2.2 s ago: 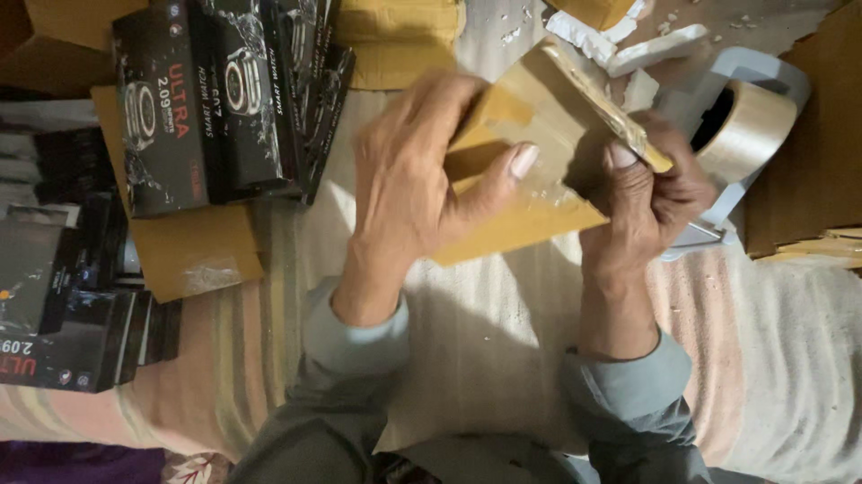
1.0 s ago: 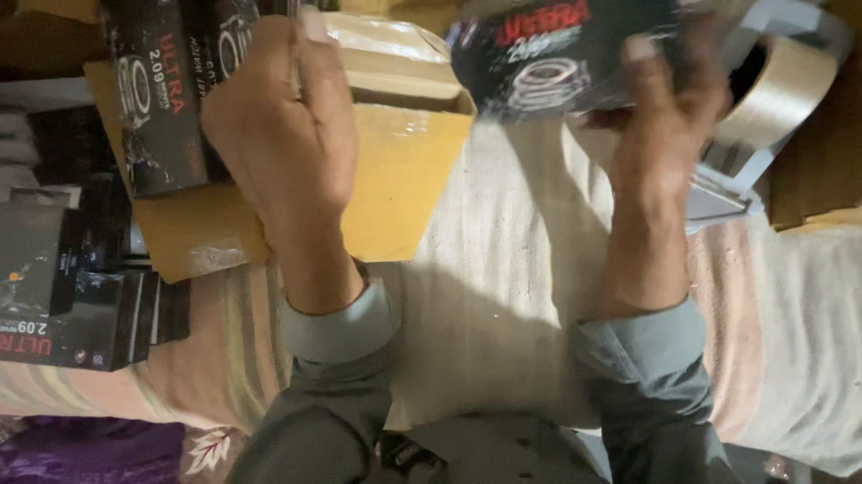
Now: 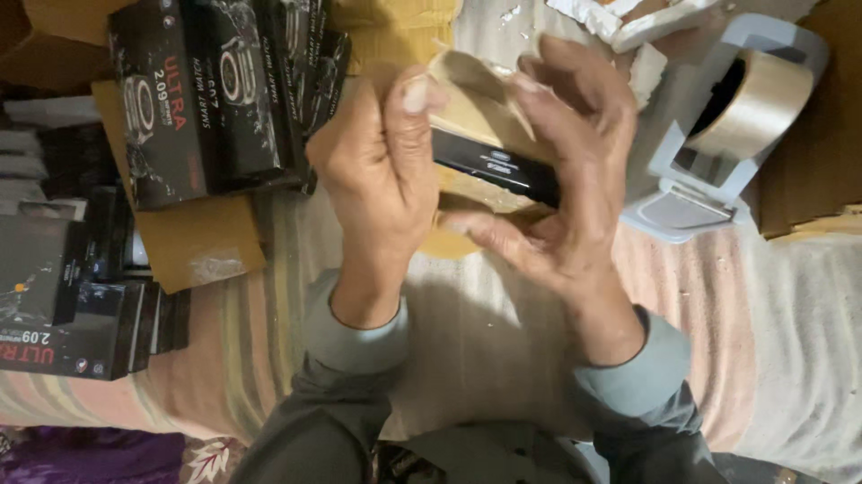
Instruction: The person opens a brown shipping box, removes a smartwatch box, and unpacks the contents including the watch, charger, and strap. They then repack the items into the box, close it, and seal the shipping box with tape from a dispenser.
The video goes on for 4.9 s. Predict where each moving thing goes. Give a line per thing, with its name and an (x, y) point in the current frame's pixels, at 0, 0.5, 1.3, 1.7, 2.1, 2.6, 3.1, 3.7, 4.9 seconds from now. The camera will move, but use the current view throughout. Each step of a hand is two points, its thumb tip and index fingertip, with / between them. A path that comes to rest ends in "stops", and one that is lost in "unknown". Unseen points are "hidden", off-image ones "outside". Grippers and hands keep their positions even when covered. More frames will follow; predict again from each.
brown cardboard shipping box: (485, 186) (516, 153) (505, 161) (550, 126) (524, 223) (496, 230) (487, 236) (487, 237) (431, 202)
black Ultra smartwatch box: (493, 167) (536, 101) hidden hidden hidden hidden hidden hidden hidden
strip of clear tape: hidden hidden hidden hidden hidden hidden (735, 233) (653, 282) (525, 232)
left hand: (426, 85)/(444, 85) (481, 67)/(474, 79) (504, 66)/(499, 76) (598, 160)/(563, 59) (590, 261)/(624, 169) (632, 255)/(606, 191) (653, 253)/(605, 201) (635, 250)/(599, 208) (496, 283)/(527, 152)
right hand: (468, 208)/(541, 90) (573, 96)/(592, 89) (592, 102)/(582, 99) (721, 95)/(614, 75) (845, 126)/(746, 130) (764, 230)/(806, 213) (760, 263)/(829, 252) (680, 276)/(681, 282) (529, 228)/(578, 135)

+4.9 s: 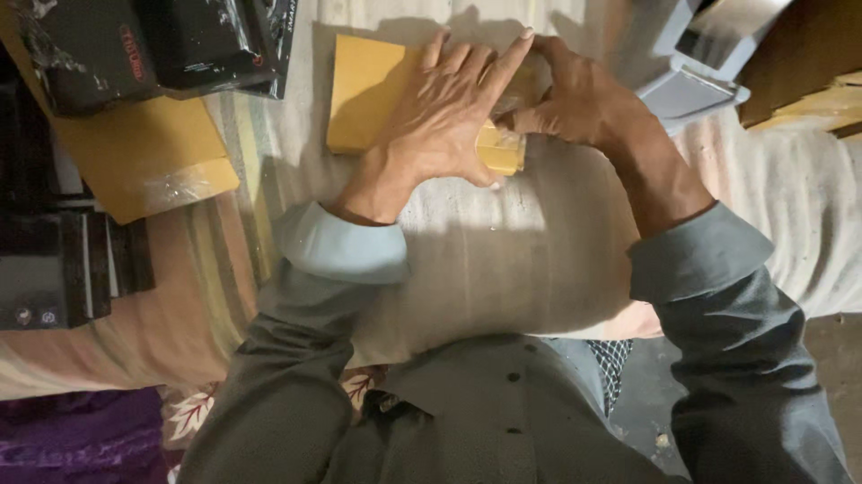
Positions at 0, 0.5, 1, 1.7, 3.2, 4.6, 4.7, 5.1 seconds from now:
brown cardboard shipping box: (415, 105) (482, 78) (533, 61) (562, 19) (492, 5) (484, 103) (467, 104) (459, 106)
left hand: (486, 187)/(520, 29) (553, 110)/outside (603, 17)/outside outside outside (481, 118)/(444, 83) (486, 142)/(443, 70) (439, 10)/(421, 34)
right hand: (515, 126)/(559, 26) (559, 94)/(551, 70) (588, 27)/outside outside outside (529, 36)/(532, 41) (486, 85)/(517, 29) (472, 67)/(497, 26)

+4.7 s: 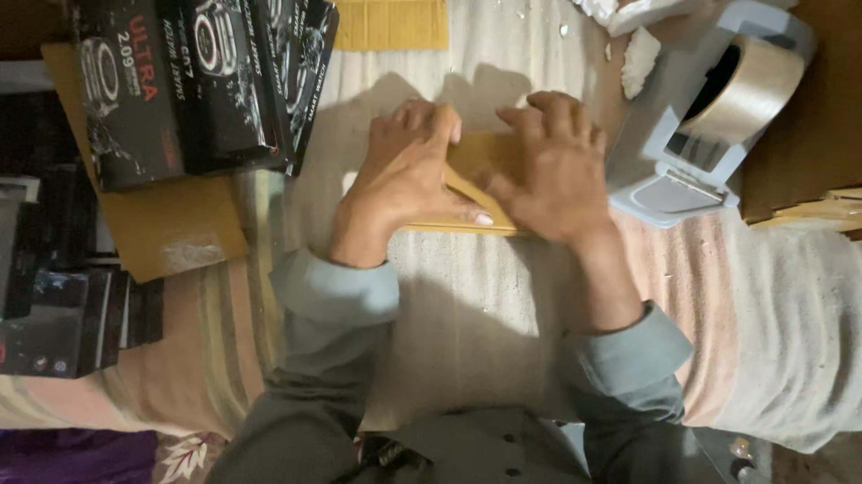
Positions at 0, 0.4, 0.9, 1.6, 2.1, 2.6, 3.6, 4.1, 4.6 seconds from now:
brown cardboard shipping box: (465, 181) (459, 178) (464, 179) (474, 136) (480, 120) (477, 137) (490, 63) outside hidden
left hand: (481, 218)/(444, 145) (444, 90)/(427, 109) (458, 99)/(429, 119) (403, 73)/(405, 75) (394, 77)/(398, 99) (447, 89)/(434, 49) (354, 34)/(366, 14) (434, 57)/(437, 68) (459, 60)/(453, 65)
right hand: (483, 166)/(514, 117) (471, 146)/(497, 110) (459, 232)/(480, 116) (524, 110)/(549, 75) (583, 88)/(563, 81) (533, 122)/(539, 83) (502, 171)/(572, 42) outside (746, 124)/(816, 72)

